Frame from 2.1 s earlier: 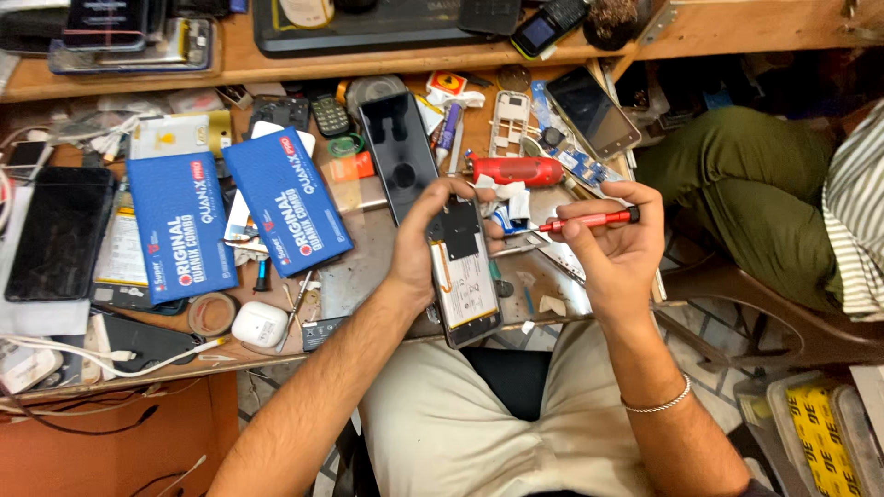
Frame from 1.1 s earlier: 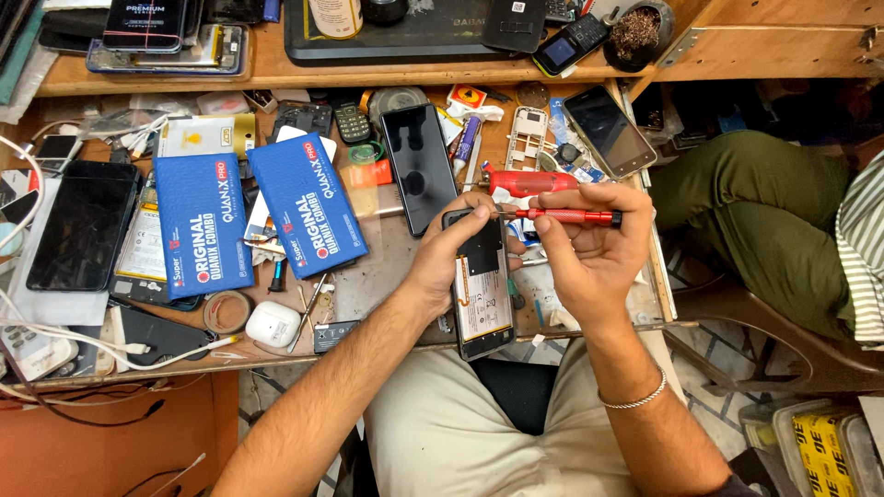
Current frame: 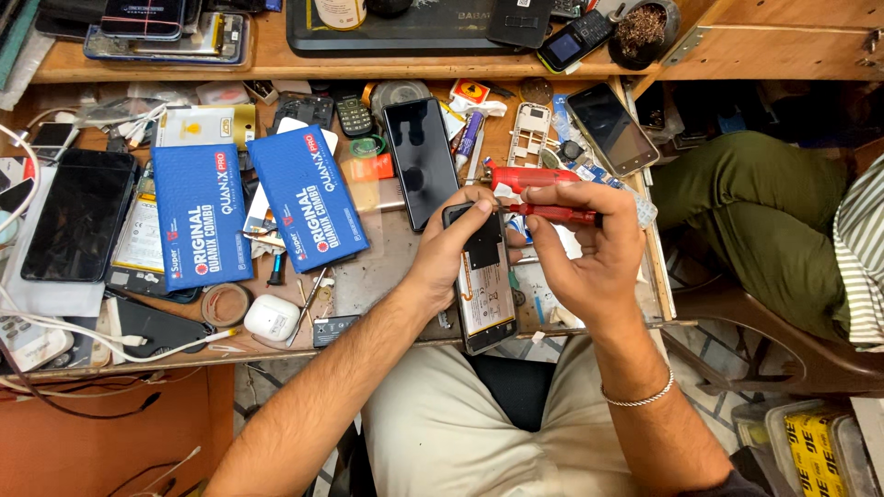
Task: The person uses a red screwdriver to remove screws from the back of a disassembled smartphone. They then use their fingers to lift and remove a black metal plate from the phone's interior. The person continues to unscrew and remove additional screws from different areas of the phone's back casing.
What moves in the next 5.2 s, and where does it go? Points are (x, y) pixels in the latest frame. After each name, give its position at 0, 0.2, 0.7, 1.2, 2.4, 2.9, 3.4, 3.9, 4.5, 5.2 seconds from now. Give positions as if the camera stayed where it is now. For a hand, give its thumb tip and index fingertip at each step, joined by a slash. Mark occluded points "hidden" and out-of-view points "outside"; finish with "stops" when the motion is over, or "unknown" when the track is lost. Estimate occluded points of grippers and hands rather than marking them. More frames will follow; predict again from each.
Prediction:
opened smartphone with exposed battery: (481, 277) (479, 277) (477, 277) (479, 280) (491, 258) (492, 255) (488, 261) (483, 258) (495, 257) (477, 251)
red precision screwdriver: (547, 213) (546, 212) (537, 210) (525, 209) (523, 180) (529, 177) (536, 173) (536, 188) (576, 225) (606, 253)
left hand: (485, 200)/(493, 208) (469, 191)/(492, 206) (430, 178)/(505, 197) (441, 177)/(504, 199) (465, 164)/(512, 186) (470, 165)/(514, 182) (461, 169)/(500, 172) (450, 176)/(489, 168) (458, 168)/(500, 171) (449, 173)/(459, 186)
right hand: (533, 218)/(569, 188) (530, 215)/(566, 184) (519, 216)/(555, 179) (505, 217)/(533, 183) (522, 175)/(528, 159) (524, 174)/(527, 163) (526, 181)/(533, 164) (528, 203)/(533, 175) (537, 180)/(551, 171) (586, 255)/(619, 230)

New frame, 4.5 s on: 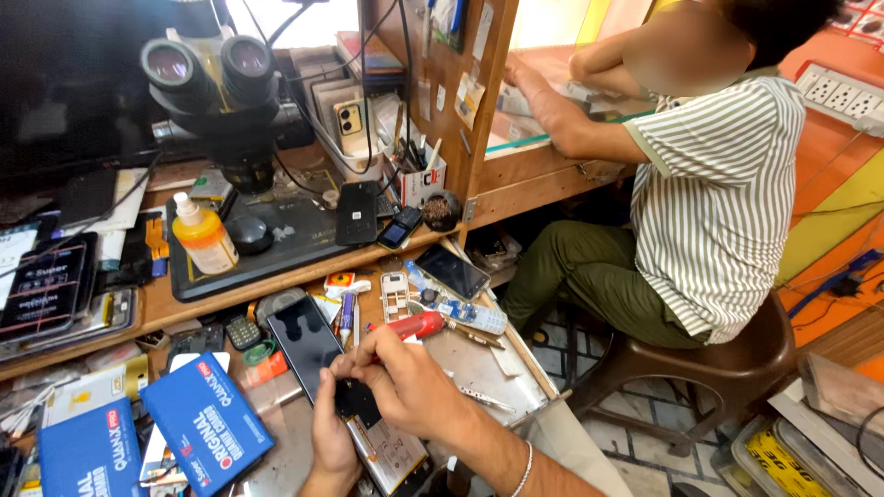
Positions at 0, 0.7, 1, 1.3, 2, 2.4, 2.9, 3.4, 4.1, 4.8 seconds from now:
opened smartphone with exposed battery: (380, 432) (359, 435) (359, 433) (359, 433) (360, 441) (363, 453) (364, 451) (363, 453) (365, 450) (371, 452)
red precision screwdriver: (417, 380) (467, 386) (459, 393) (458, 392) (465, 384) (425, 357) (403, 354) (400, 357) (404, 357) (363, 379)
left hand: (323, 371)/(359, 358) (314, 379)/(327, 385) (318, 377)/(330, 380) (322, 377)/(337, 377) (330, 380)/(341, 385) (346, 384)/(366, 385) (349, 382)/(365, 387) (348, 381)/(364, 388) (350, 380)/(367, 385) (359, 387)/(364, 386)
right hand: (359, 366)/(363, 357) (454, 394)/(467, 364) (448, 402)/(456, 372) (448, 399)/(456, 370) (454, 390)/(464, 359) (417, 355)/(431, 333) (389, 355)/(411, 330) (386, 361)/(405, 328) (390, 361)/(410, 326) (353, 386)/(364, 349)

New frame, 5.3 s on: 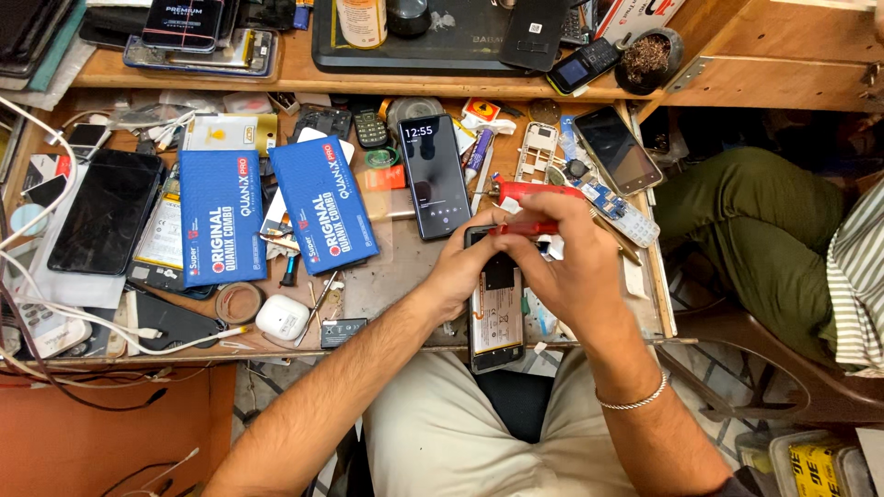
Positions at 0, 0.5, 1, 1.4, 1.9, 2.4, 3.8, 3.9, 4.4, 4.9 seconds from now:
opened smartphone with exposed battery: (495, 298) (496, 295) (497, 301) (496, 296) (493, 293) (489, 277) (482, 282) (482, 283) (486, 289) (488, 288)
red precision screwdriver: (525, 228) (529, 218) (527, 217) (503, 211) (506, 209) (533, 214) (528, 223) (527, 222) (518, 208) (517, 205)
left hand: (508, 233)/(519, 230) (506, 224)/(521, 218) (505, 228)/(523, 213) (500, 223)/(517, 215) (491, 218)/(510, 205) (473, 201)/(484, 205) (434, 185)/(507, 204) (435, 184)/(508, 204) (443, 187)/(508, 215) (443, 186)/(508, 212)
right hand: (506, 233)/(532, 196) (496, 218)/(508, 192) (494, 215)/(510, 195) (505, 220)/(505, 188) (485, 216)/(496, 198) (534, 222)/(563, 196) (522, 225)/(544, 190) (520, 224)/(544, 188) (496, 216)/(511, 192) (484, 218)/(508, 190)

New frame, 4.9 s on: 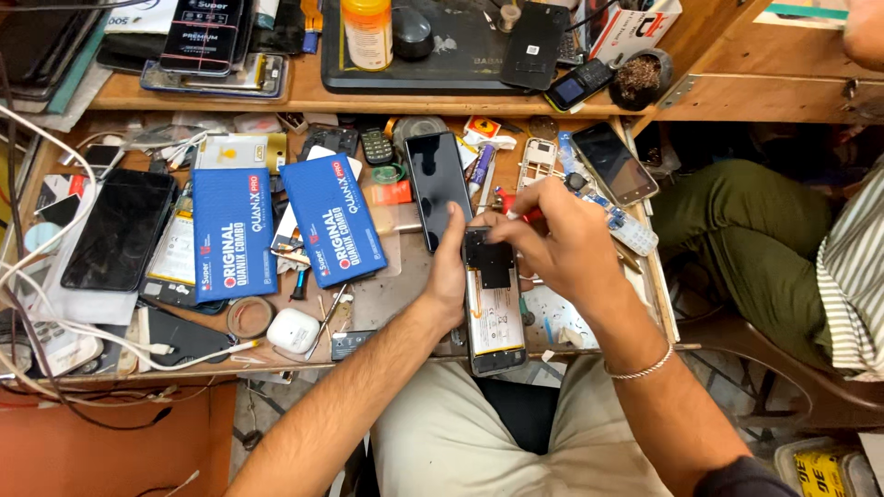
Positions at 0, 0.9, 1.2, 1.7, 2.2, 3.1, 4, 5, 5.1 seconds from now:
red precision screwdriver: (522, 218) (516, 219) (516, 223) (522, 227) (623, 287) (605, 287) (531, 237) (503, 246) (501, 241)
left hand: (449, 200)/(512, 226) (443, 201)/(521, 211) (439, 201)/(518, 212) (468, 213)/(512, 217) (457, 203)/(490, 213) (435, 198)/(504, 217) (449, 203)/(525, 203) (440, 208)/(506, 220) (439, 201)/(505, 224)
right hand: (490, 231)/(513, 205) (518, 222)/(520, 196) (515, 230)/(517, 211) (506, 226)/(523, 216) (643, 261)/(647, 263) (598, 282)/(620, 262) (527, 235)/(556, 215) (498, 262)/(506, 231) (498, 248)/(504, 221)

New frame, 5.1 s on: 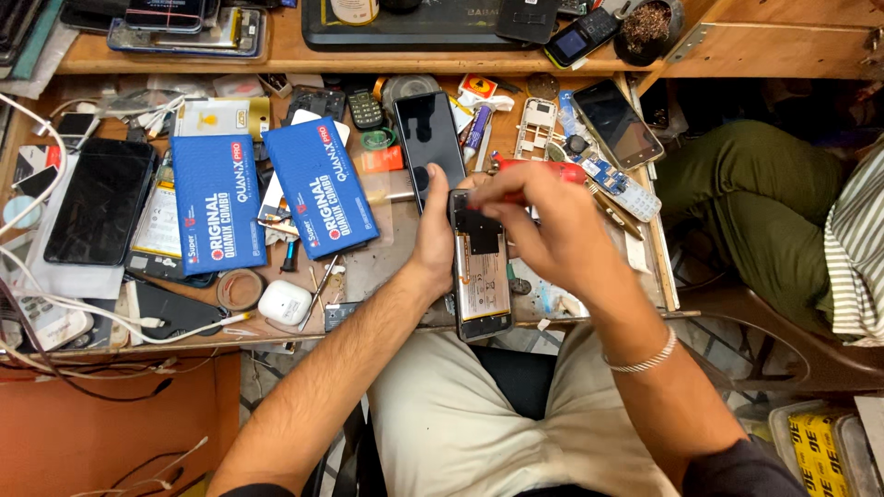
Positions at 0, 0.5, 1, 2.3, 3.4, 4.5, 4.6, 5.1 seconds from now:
opened smartphone with exposed battery: (481, 265) (479, 267) (480, 268) (475, 257) (515, 240) (463, 333) (469, 350) (459, 335)
red precision screwdriver: (492, 206) (491, 196) (491, 195) (474, 202) (610, 175) (525, 275) (523, 268) (540, 256)
left hand: (427, 166)/(498, 188) (427, 168)/(502, 179) (423, 169)/(500, 183) (407, 173)/(457, 183) (401, 155)/(481, 125) (445, 263)/(458, 237) (451, 293)/(469, 248) (446, 290)/(458, 253)
right hand: (489, 213)/(494, 183) (489, 198)/(487, 170) (484, 203)/(486, 177) (475, 203)/(484, 178) (585, 192)/(578, 190) (512, 286)/(518, 277) (510, 281)/(516, 271) (526, 265)/(534, 254)

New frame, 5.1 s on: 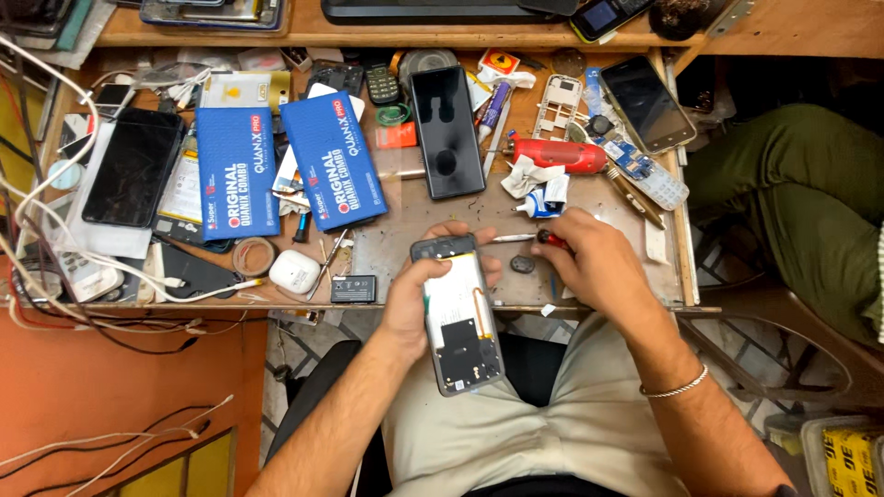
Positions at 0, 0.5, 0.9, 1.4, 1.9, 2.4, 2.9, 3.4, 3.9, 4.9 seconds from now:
opened smartphone with exposed battery: (457, 313) (472, 318) (480, 318) (481, 315) (483, 313) (482, 312) (481, 313) (482, 313) (483, 313) (472, 257)
red precision screwdriver: (551, 240) (669, 231) (620, 238) (613, 236) (565, 233) (548, 234) (543, 234) (540, 234) (542, 230) (520, 168)
left hand: (447, 268)/(464, 231) (459, 252)/(469, 233) (474, 266)/(487, 235) (480, 259)/(505, 224) (481, 258)/(508, 227) (481, 260)/(510, 227) (480, 260)/(509, 226) (479, 259)/(507, 225) (479, 258)/(507, 224) (431, 163)/(497, 165)
right hand: (535, 249)/(545, 239) (672, 209)/(649, 216) (616, 233)/(663, 201) (618, 224)/(644, 205) (576, 226)/(598, 201) (553, 230)/(574, 207) (547, 232)/(565, 208) (544, 228)/(559, 208) (543, 226)/(560, 203) (518, 182)/(514, 156)

